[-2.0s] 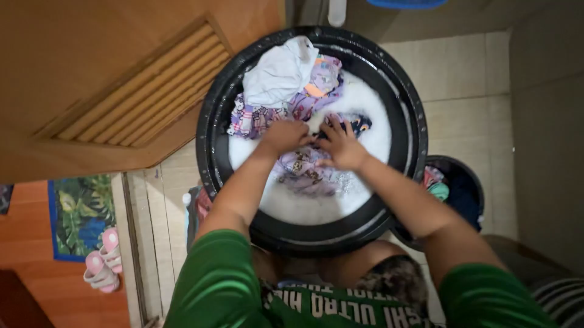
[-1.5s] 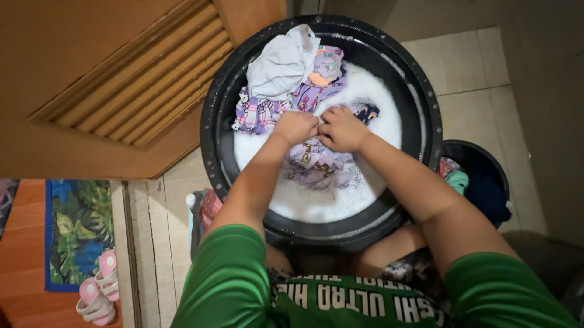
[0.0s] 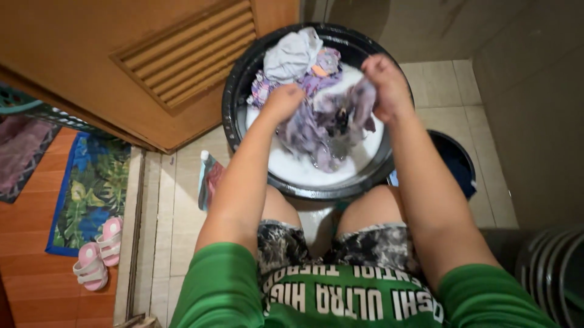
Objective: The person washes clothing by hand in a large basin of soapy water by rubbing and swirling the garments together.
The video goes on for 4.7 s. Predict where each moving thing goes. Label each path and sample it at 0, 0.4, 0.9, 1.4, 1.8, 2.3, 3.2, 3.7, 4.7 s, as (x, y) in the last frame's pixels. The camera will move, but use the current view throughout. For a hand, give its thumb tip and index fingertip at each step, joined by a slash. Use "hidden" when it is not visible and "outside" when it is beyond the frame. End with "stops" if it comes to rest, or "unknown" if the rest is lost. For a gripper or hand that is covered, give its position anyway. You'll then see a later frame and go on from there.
lavender printed garment: (328, 126) (317, 125) (327, 106) (324, 122) (329, 126) (315, 86) (326, 106) (342, 118) (317, 90)
left hand: (302, 94)/(301, 95) (315, 88)/(313, 90) (306, 82)/(310, 84) (297, 63)/(308, 64) (329, 83)/(336, 88) (263, 52)/(281, 48) (309, 54)/(322, 59) (337, 89)/(345, 93) (292, 45)/(306, 52)
right hand: (368, 70)/(367, 71) (321, 114)/(323, 91) (348, 87)/(355, 86) (311, 99)/(312, 89) (329, 84)/(334, 88) (352, 79)/(346, 79) (328, 97)/(331, 82) (340, 73)/(346, 83) (335, 103)/(336, 95)

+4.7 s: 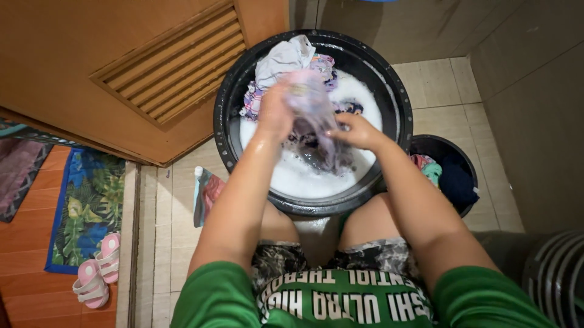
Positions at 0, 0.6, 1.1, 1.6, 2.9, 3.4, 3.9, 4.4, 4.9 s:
lavender printed garment: (313, 117) (320, 160) (317, 150) (319, 147) (321, 122) (320, 153) (316, 122) (305, 128) (320, 138)
left hand: (287, 76)/(302, 82) (315, 107)/(327, 112) (316, 149)/(308, 150) (313, 155)/(306, 156) (296, 87)/(311, 88) (314, 110)/(324, 111) (279, 92)/(297, 91) (282, 99)/(296, 101) (319, 106)/(328, 112)
right hand: (332, 129)/(333, 120) (323, 117)/(326, 120) (323, 184)/(325, 176) (326, 189)/(328, 184) (337, 101)/(345, 96) (304, 115)/(313, 119) (345, 93)/(352, 95) (310, 124)/(313, 126) (321, 107)/(327, 106)

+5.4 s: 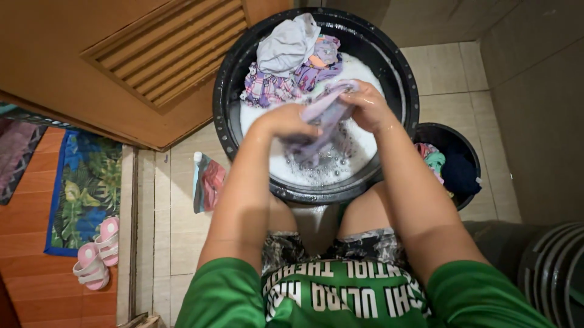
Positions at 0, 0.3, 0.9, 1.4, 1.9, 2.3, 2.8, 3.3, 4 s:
lavender printed garment: (322, 118) (322, 119) (335, 113) (312, 114) (332, 124) (327, 126) (334, 119) (332, 112) (337, 121)
left hand: (316, 134)/(315, 123) (316, 98)/(319, 93) (344, 135)/(343, 135) (305, 87)/(315, 89) (337, 103)/(341, 107) (319, 140)/(317, 124) (325, 139)/(330, 126) (347, 135)/(348, 129) (328, 98)/(336, 105)
right hand: (338, 100)/(329, 91) (329, 132)/(322, 117) (350, 96)/(346, 77) (314, 103)/(317, 90) (337, 87)/(348, 88) (331, 121)/(326, 115) (347, 113)/(334, 101) (344, 102)/(340, 85) (334, 77)/(337, 83)

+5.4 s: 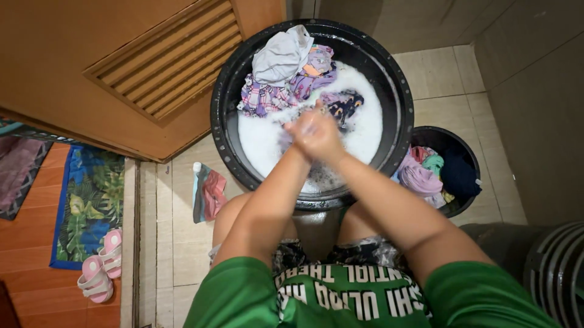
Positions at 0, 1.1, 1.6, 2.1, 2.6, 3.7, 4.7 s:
lavender printed garment: (310, 141) (307, 151) (314, 152) (313, 143) (313, 136) (299, 129) (319, 145)
left hand: (310, 99)/(323, 102) (307, 163)/(298, 159) (324, 121)/(316, 114) (317, 106)/(316, 110) (291, 84)/(297, 82) (264, 66)/(270, 63) (325, 119)/(317, 111)
right hand: (314, 111)/(318, 104) (329, 168)/(333, 168) (329, 111)/(321, 105) (341, 102)/(338, 100) (340, 114)/(338, 111) (318, 125)/(317, 125) (321, 90)/(322, 107)

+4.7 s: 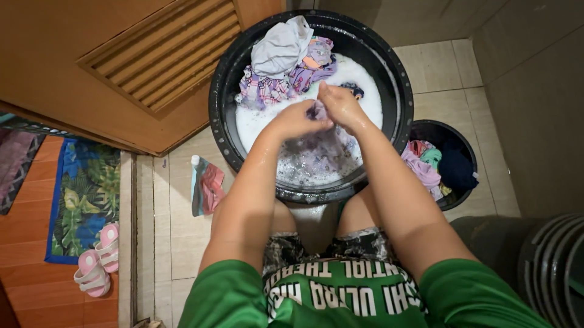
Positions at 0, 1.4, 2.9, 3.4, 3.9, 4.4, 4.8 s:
lavender printed garment: (319, 141) (307, 135) (325, 125) (316, 114) (313, 96) (308, 110) (301, 108)
left hand: (326, 115)/(317, 107) (287, 121)/(275, 114) (326, 101)/(321, 101) (319, 87)/(318, 74) (298, 83)/(304, 59) (251, 71)/(256, 73) (256, 70)/(272, 67)
right hand: (322, 86)/(322, 103) (328, 158)/(332, 155) (350, 79)/(354, 91) (332, 120)/(326, 105) (321, 130)/(313, 120) (364, 100)/(371, 103) (332, 107)/(331, 108)

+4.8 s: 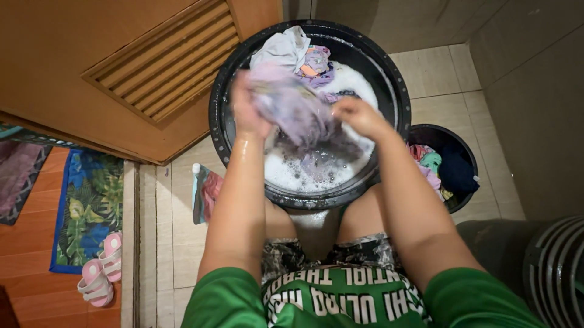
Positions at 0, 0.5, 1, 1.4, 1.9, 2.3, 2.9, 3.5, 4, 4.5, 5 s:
lavender printed garment: (299, 114) (322, 162) (312, 112) (322, 146) (304, 119) (326, 156) (315, 135) (315, 139) (326, 129) (315, 125) (328, 135)
left hand: (254, 77)/(270, 74) (313, 109)/(324, 111) (284, 80)/(298, 79) (312, 102)/(324, 108) (261, 86)/(273, 83) (324, 112)/(334, 118) (307, 83)/(315, 86) (302, 125)/(301, 130) (315, 104)/(316, 106) (300, 97)/(312, 93) (316, 97)/(326, 102)
right hand: (330, 112)/(329, 113) (314, 110)/(317, 119) (324, 115)/(326, 116) (324, 82)/(327, 96) (327, 112)/(330, 114) (319, 99)/(323, 110) (324, 125)/(320, 118) (322, 127)/(321, 125) (342, 96)/(343, 93) (312, 123)/(311, 116) (346, 94)/(350, 98)

